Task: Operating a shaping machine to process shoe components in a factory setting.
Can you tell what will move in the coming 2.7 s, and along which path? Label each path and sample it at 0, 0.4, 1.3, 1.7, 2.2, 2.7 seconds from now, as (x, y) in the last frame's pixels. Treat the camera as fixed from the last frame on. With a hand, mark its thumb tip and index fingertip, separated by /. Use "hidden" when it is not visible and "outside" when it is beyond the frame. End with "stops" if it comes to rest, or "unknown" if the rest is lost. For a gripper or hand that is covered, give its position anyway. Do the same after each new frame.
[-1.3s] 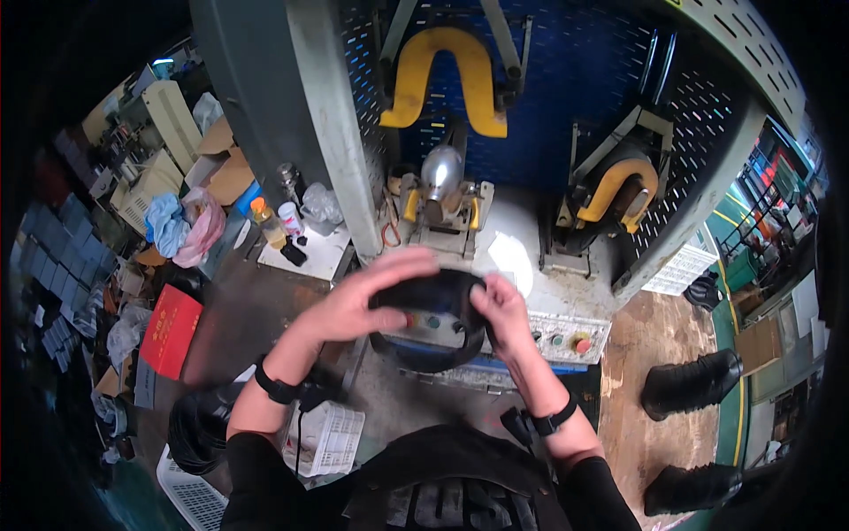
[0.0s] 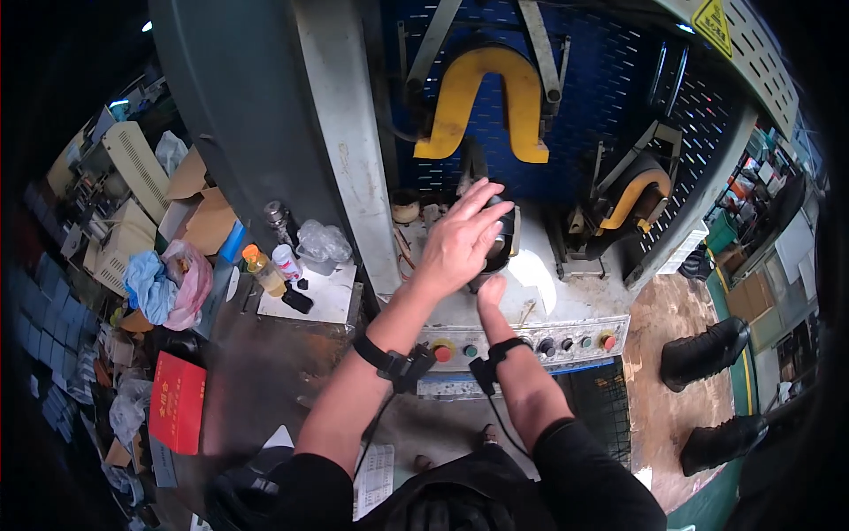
black leather shoe upper: (496, 242) (488, 226) (470, 211) (456, 218) stops
black leather shoe upper: (626, 219) (626, 219) (626, 219) (626, 219) (643, 243) (638, 378)
left hand: (498, 228)/(509, 207) (435, 338)/(440, 325) (448, 351)/(453, 344) (592, 271)/(589, 257) (622, 260)/(621, 254) (630, 424)/(649, 415)
right hand: (483, 261)/(483, 269) (477, 237)/(483, 243) (457, 231)/(464, 239) (525, 303)/(509, 304) (642, 351)/(633, 351) (645, 400)/(630, 389)

